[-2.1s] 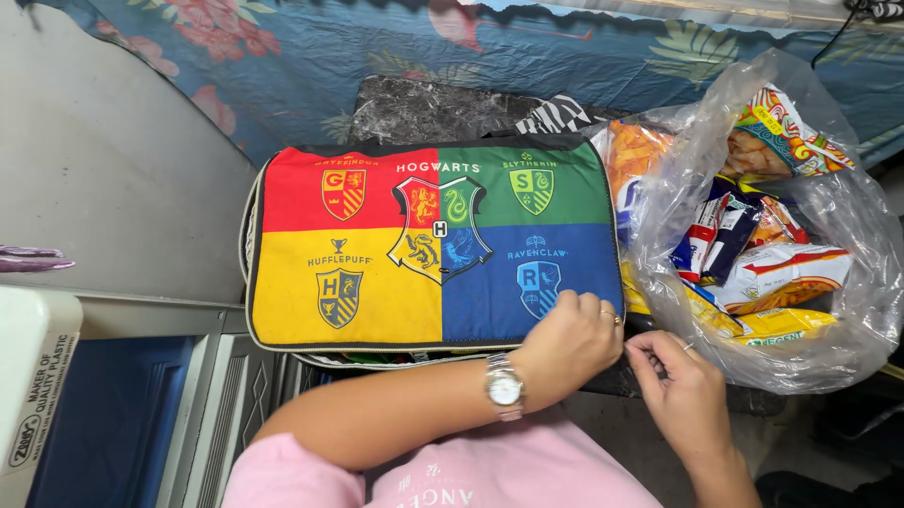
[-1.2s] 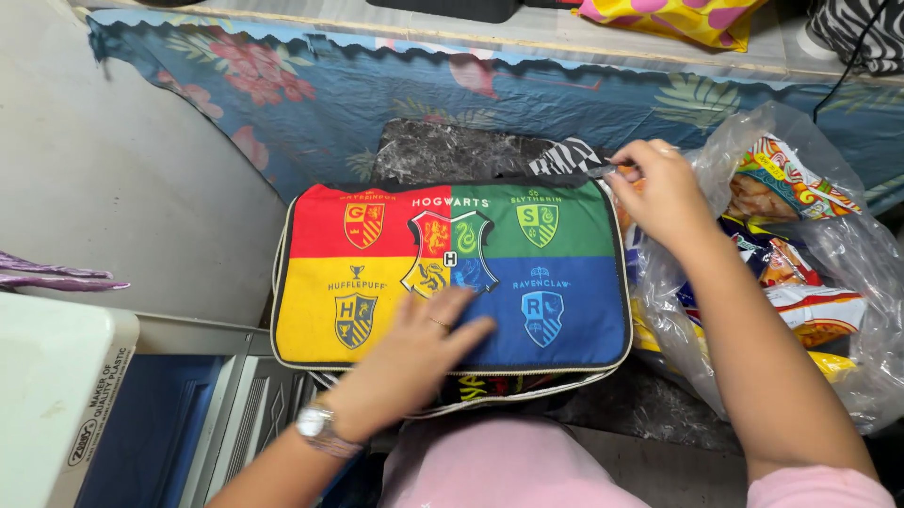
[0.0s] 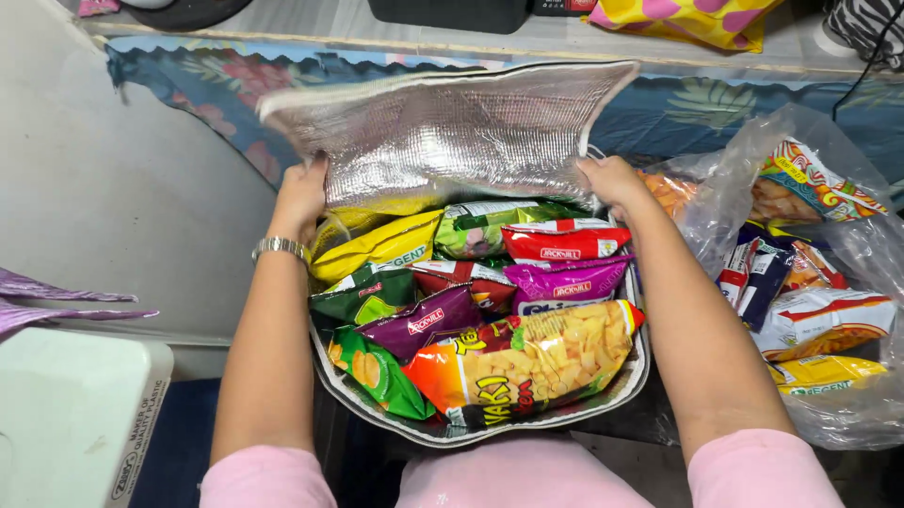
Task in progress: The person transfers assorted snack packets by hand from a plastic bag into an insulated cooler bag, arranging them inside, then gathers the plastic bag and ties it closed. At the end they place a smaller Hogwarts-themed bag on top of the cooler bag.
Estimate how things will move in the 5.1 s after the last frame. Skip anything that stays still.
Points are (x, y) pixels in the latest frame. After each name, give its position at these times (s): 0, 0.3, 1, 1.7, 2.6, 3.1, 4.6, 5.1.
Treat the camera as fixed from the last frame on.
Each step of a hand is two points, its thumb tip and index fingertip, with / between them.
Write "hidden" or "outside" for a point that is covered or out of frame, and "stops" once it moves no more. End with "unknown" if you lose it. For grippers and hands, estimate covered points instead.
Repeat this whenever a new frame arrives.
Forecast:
Hogwarts insulated cooler bag: (469, 275) (470, 308) (463, 271) stops
clear plastic bag: (784, 275) (784, 275) (784, 275) (784, 275) (820, 276) (815, 281) (841, 286) (852, 286)
orange teriyaki snack packet: (525, 361) (525, 361) (524, 360) outside outside (862, 362) (853, 386) (884, 382)
left hand: (324, 159)/(334, 173) (341, 197)/(320, 189) (555, 399)/(540, 289) outside/(703, 490) (831, 457)/(839, 444) (799, 438)/(816, 417) (723, 385)/(733, 376) (630, 323)/(638, 272)
right hand: (581, 160)/(579, 178) (585, 178)/(590, 169) (560, 358)/(565, 317) outside outside outside/(895, 329) (785, 415)/(780, 324) (842, 406)/(849, 340)

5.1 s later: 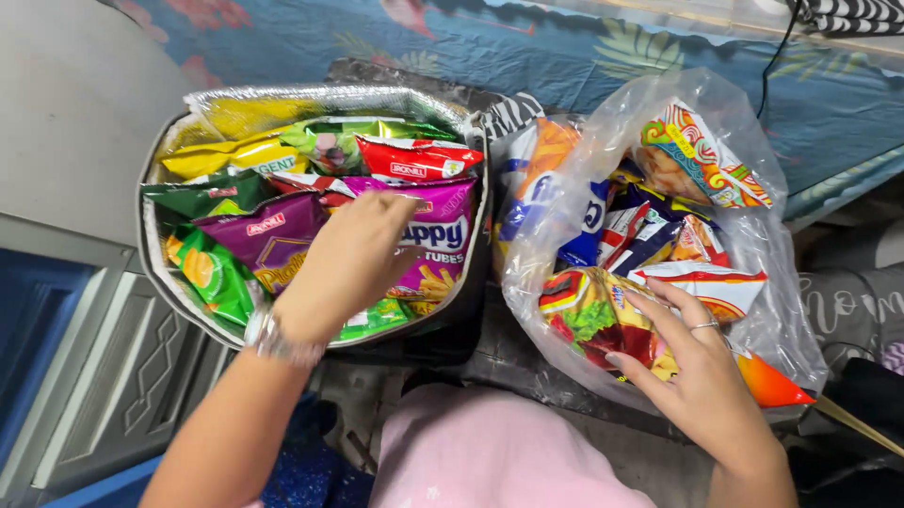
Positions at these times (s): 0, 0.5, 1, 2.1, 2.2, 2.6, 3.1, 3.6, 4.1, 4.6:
clear plastic bag: (657, 240) (657, 240) (653, 266) (665, 260) (668, 259) (676, 261) (635, 264) (635, 264) (622, 268) (627, 273)
magenta Chippy corn tubes packet: (424, 233) (402, 259) (825, 240) (738, 251) (726, 255) (728, 237) (721, 230) (734, 200) (733, 234) (733, 234)
colorful swirl-pattern cracker packet: (695, 158) (695, 158) (695, 158) (695, 158) (695, 158) (695, 158) (677, 126) (698, 134) (664, 134) (648, 160)
left hand: (417, 264)/(422, 211) (385, 262)/(396, 225) (721, 225)/(816, 205) (754, 226)/(770, 231) (745, 234)/(757, 234) (707, 226)/(747, 219) (669, 195)/(736, 156) (658, 168)/(714, 121) (600, 117)/(611, 92) (601, 124)/(590, 123)
right hand: (619, 361)/(634, 297) (762, 296)/(831, 251) (813, 280)/(796, 280) (830, 263)/(832, 259) (825, 260)/(826, 254) (852, 272)/(869, 260) (735, 258)/(757, 249) (699, 229)/(743, 182) (652, 166)/(666, 115) (633, 207)/(657, 151)

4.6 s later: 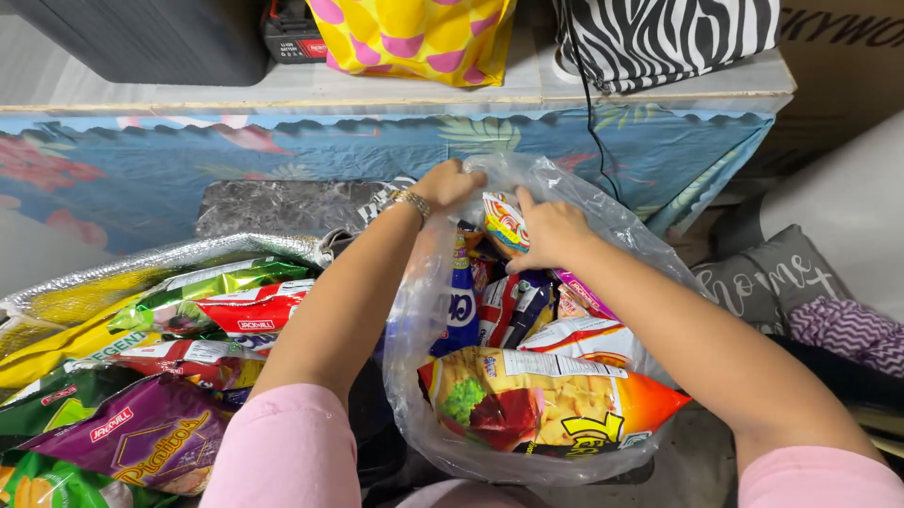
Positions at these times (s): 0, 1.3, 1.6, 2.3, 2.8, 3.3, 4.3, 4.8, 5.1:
clear plastic bag: (534, 317) (528, 307) (528, 307) (528, 307) (528, 307) (528, 307) (492, 318) (470, 329) (478, 322)
magenta Chippy corn tubes packet: (582, 296) (561, 236) (561, 247) (560, 263) stops
colorful swirl-pattern cracker packet: (503, 226) (482, 199) (488, 212) (487, 226) (487, 226) (465, 235) (453, 251) (445, 261) (445, 261)
red Chippy packet: (257, 313) (257, 313) (257, 313) (313, 318) (310, 385) (584, 199) (474, 223) (449, 225) (399, 264)
left hand: (473, 183)/(466, 181) (506, 221)/(516, 206) (510, 240)/(542, 200) (295, 345)/(294, 291) (326, 470)/(331, 441) (462, 276)/(397, 210) (391, 242)/(375, 201) (376, 229)/(374, 189) (279, 309)/(265, 269)
right hand: (515, 260)/(521, 203) (579, 243)/(577, 243) (559, 257)/(565, 230) (582, 423)/(561, 355) (470, 451)/(495, 300) (581, 259)/(626, 195) (474, 212)/(490, 180) (415, 223)/(434, 176) (408, 264)/(430, 235)

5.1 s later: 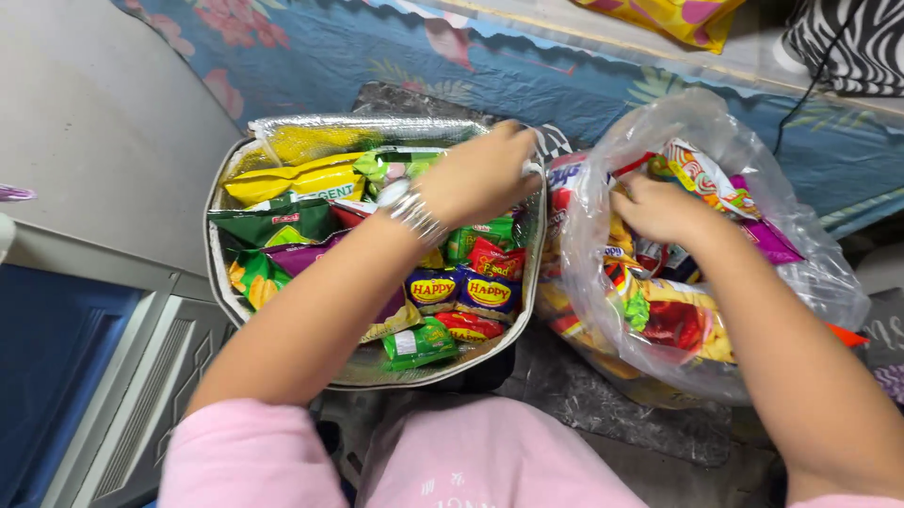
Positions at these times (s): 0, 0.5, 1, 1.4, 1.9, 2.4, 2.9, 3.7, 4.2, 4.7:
clear plastic bag: (692, 254) (692, 254) (692, 254) (692, 254) (719, 269) (721, 280) (713, 280) (727, 277) (716, 301) (735, 292)
orange teriyaki snack packet: (692, 319) (692, 319) (752, 329) (737, 370) stops
red Chippy packet: (586, 198) (618, 206) stops
purple Piattos packet: (318, 268) (352, 288) outside (719, 277) (703, 287) (660, 295) (676, 295) (725, 325) stops
light green snack packet: (403, 169) (403, 169) (403, 169) (403, 169) (403, 169) (403, 169) (450, 170) (780, 205) (687, 253) (656, 251)
yellow Regent Tempura packet: (297, 181) (297, 181) (297, 181) (297, 181) (297, 181) (297, 181) (297, 181) (297, 181) (297, 181) (320, 189)
left hand: (531, 190)/(525, 151) (395, 318)/(403, 296) (733, 366)/(783, 289) (689, 407)/(746, 394) (719, 394)/(718, 389) (707, 387)/(731, 382) (422, 180)/(413, 117) (711, 342)/(755, 337) (613, 267)/(608, 260) (370, 205)/(379, 168)
right hand: (609, 197)/(629, 179) (499, 379)/(513, 247) (838, 257)/(897, 197) (772, 332)/(762, 264) (754, 313)/(714, 261) (689, 349)/(694, 280) (683, 359)/(696, 294) (782, 257)/(854, 208) (715, 285)/(709, 241) (651, 249)/(672, 217)

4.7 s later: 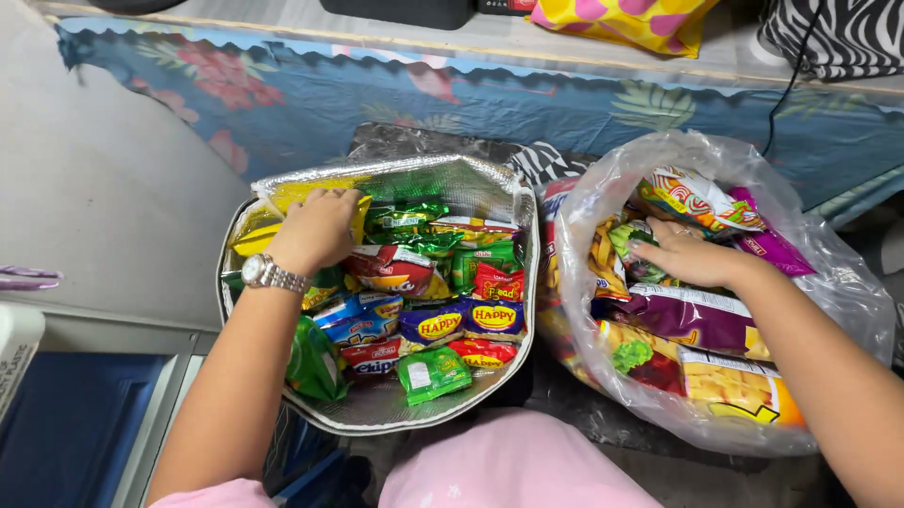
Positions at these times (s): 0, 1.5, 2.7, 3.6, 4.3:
light green snack packet: (643, 251) (818, 285) (734, 209) stops
yellow Regent Tempura packet: (304, 226) outside (849, 305) (775, 304) (824, 306)
left hand: (349, 239)/(355, 202) (793, 312)/(805, 273) (709, 243)/(764, 198) (798, 290)/outside (779, 386)/(836, 346)
right hand: (634, 250)/(654, 215) outside (790, 329)/(842, 325) (716, 271)/(705, 242) outside

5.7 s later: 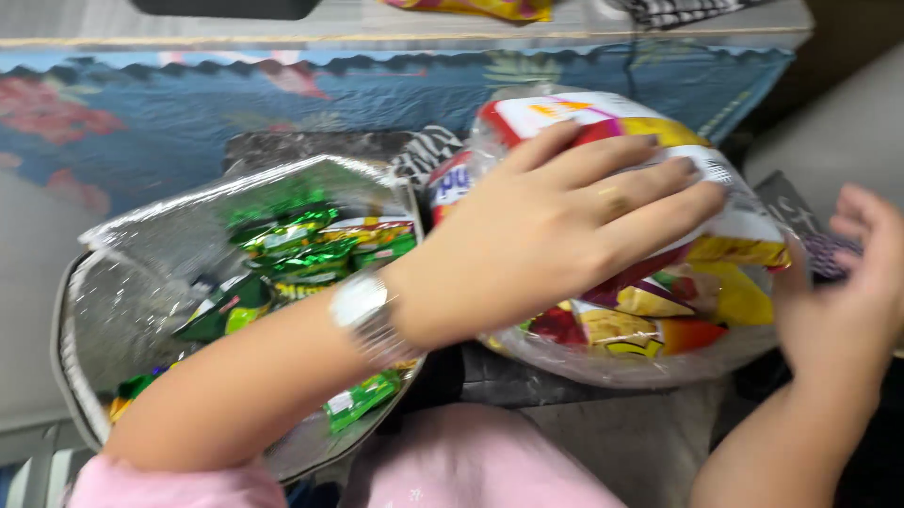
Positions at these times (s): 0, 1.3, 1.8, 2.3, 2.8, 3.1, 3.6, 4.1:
clear plastic bag: (636, 275) (627, 243) (612, 230) (612, 224) (612, 224) (575, 252) (620, 233) (614, 234)
dark red snack packet: (636, 176) (714, 222) (715, 202) stops
shiny green Snacku packet: (304, 268) (304, 268) (304, 268) (328, 284) (375, 332) (646, 190) (591, 243) (568, 337)
left hand: (623, 250)/(691, 192) (684, 241)/(740, 216) (411, 139)/(405, 122) (355, 272)/(344, 211) (345, 361)/(372, 320) (552, 365)/(571, 359) (493, 335)/(489, 335) (475, 292)/(465, 290)
right hand: (762, 263)/(826, 215) (777, 213)/(788, 202) (768, 264)/(786, 237) unknown

